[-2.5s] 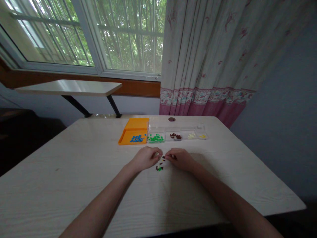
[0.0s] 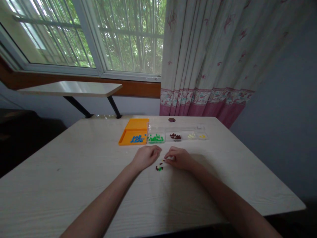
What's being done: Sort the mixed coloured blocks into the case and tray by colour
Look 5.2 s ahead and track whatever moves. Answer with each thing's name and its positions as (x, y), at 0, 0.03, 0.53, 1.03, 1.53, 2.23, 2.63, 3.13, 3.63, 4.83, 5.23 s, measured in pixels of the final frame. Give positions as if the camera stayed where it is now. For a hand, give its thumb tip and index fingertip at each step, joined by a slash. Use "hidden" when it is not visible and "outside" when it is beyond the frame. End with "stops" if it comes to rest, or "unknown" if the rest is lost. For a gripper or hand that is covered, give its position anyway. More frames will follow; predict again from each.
small dark brown block: (164, 161) (164, 161) (165, 155) (164, 154) (165, 153) (176, 142) (178, 137) hidden hidden hidden hidden
small yellow block: hidden hidden hidden hidden hidden hidden (163, 163) (162, 162) (165, 152) (165, 151) (180, 141)
left hand: (158, 152)/(160, 151) (158, 152)/(160, 151) (163, 156)/(164, 155) (162, 154)/(163, 153) (163, 154)/(163, 153) (159, 152)/(160, 152) (158, 152)/(158, 152) (158, 152)/(158, 152) (166, 152)/(165, 156) (167, 152)/(165, 155) (159, 152)/(160, 153)
right hand: (167, 161)/(166, 159) (167, 163)/(165, 161) (167, 156)/(167, 154) (167, 156)/(166, 154) (168, 154)/(166, 153) (179, 144)/(176, 142) (179, 139)/(177, 137) (164, 162)/(162, 161) (168, 152)/(165, 151) (168, 152)/(166, 152) (184, 141)/(181, 140)

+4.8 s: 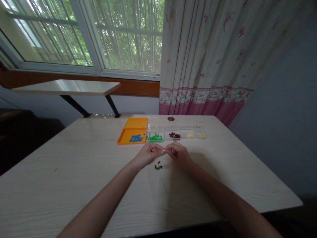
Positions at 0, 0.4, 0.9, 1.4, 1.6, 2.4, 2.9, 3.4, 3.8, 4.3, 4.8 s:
small yellow block: (164, 150) (180, 139) (177, 140) (191, 131) (200, 135) hidden hidden hidden hidden hidden hidden
small dark brown block: (159, 162) (159, 162) (159, 162) (159, 162) (159, 162) (160, 162) (164, 152) (165, 150) (165, 148) (167, 146) (179, 131)
left hand: (166, 151)/(165, 153) (158, 151)/(159, 152) (158, 151)/(159, 153) (158, 151)/(159, 152) (157, 152)/(158, 152) (157, 171)/(153, 168) (161, 160)/(158, 160) (164, 152)/(163, 150) (163, 149)/(163, 148) (162, 148)/(162, 147) (163, 152)/(163, 153)
right hand: (167, 151)/(165, 151) (183, 139)/(180, 139) (181, 140)/(178, 141) (193, 133)/(191, 131) (203, 133)/(202, 133) (163, 164)/(158, 161) (166, 153)/(165, 152) (167, 151)/(166, 150) (168, 150)/(167, 149) (171, 147)/(168, 147) (181, 134)/(180, 132)

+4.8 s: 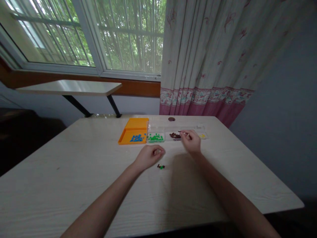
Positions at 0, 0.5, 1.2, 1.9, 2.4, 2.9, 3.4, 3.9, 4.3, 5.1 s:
small dark brown block: (163, 167) (163, 167) (167, 149) (165, 150) (165, 149) (179, 140) (179, 134) hidden hidden hidden
small dark brown block: (158, 165) (158, 165) (158, 165) (158, 165) (158, 165) (158, 165) (158, 165) (159, 166) (160, 165) (163, 153)
left hand: (163, 153)/(163, 153) (159, 152)/(159, 154) (165, 153)/(164, 151) (163, 151)/(163, 150) (163, 151)/(163, 149) (160, 155)/(160, 155) (157, 169)/(158, 167) (159, 170)/(159, 167) (158, 168)/(159, 167) (164, 152)/(163, 157)
right hand: (182, 134)/(180, 133) (172, 151)/(171, 150) (169, 148)/(168, 151) (167, 149)/(166, 152) (167, 151)/(166, 150) (182, 140)/(179, 139) (182, 134)/(182, 134) (183, 137)/(181, 136) (172, 149)/(170, 149) (165, 156)/(164, 154)

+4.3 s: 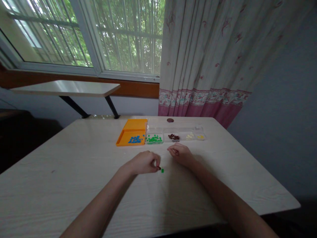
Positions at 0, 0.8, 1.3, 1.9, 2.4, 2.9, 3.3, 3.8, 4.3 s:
small dark brown block: (158, 167) (162, 155) (181, 136) (179, 138) (173, 135) hidden hidden hidden hidden
small dark brown block: (160, 169) (160, 169) (159, 168) (159, 167) (160, 167) (163, 149) (163, 151) (164, 149) (179, 141)
left hand: (157, 169)/(158, 168) (162, 153)/(162, 158) (161, 168)/(158, 165) (160, 171)/(158, 167) (159, 169)/(159, 168) (163, 150)/(161, 152) (164, 150)/(161, 153) (163, 149)/(160, 152) (163, 156)/(161, 158)
right hand: (171, 150)/(168, 150) (164, 157)/(162, 155) (184, 138)/(183, 137) (182, 139)/(181, 138) (175, 136)/(173, 135) (167, 151)/(164, 148) (165, 153)/(163, 152) (168, 150)/(167, 150) (181, 141)/(180, 140)

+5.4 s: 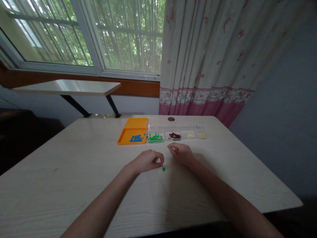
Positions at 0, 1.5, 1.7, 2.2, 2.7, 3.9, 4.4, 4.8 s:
small pale yellow block: (162, 164) (185, 134) (184, 135) (183, 136) (191, 131) hidden hidden hidden
small green block: (164, 169) (164, 169) (164, 169) (165, 169) (166, 166) (165, 150) (175, 140) (175, 140)
left hand: (161, 165)/(162, 164) (166, 162)/(164, 163) (165, 173)/(165, 165) (165, 172)/(168, 166) (164, 166)/(166, 165) (165, 150)/(163, 154) (162, 152)/(162, 153) (159, 153)/(160, 154)
right hand: (171, 148)/(169, 147) (187, 136)/(186, 135) (186, 136)/(185, 136) (185, 137)/(184, 136) (193, 132)/(192, 131) (167, 153)/(165, 150) (178, 141)/(176, 139) (177, 142)/(176, 140)

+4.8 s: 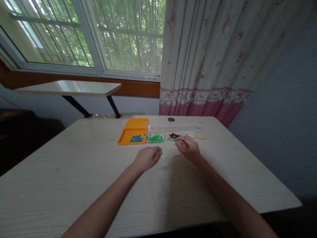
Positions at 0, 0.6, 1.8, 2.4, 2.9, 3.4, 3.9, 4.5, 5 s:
orange plastic case with blue blocks: (134, 134) (134, 134) (134, 134) (134, 133) (123, 141) (136, 159) (154, 159) stops
small green block: (175, 140) (165, 133) hidden hidden hidden hidden hidden hidden hidden
left hand: (159, 153)/(160, 154) (159, 152)/(158, 153) (133, 131)/(131, 131) (128, 127)/(125, 129) (116, 134)/(114, 134) (127, 150)/(126, 146) (141, 147)/(143, 146) (139, 153)/(144, 150) (138, 158)/(144, 151)
right hand: (177, 142)/(176, 140) (168, 136)/(167, 134) (169, 154)/(166, 155) (168, 153)/(166, 153) (166, 153)/(164, 153) (166, 150)/(163, 146) (170, 142)/(169, 138) (174, 151)/(171, 151) (174, 156)/(171, 154)

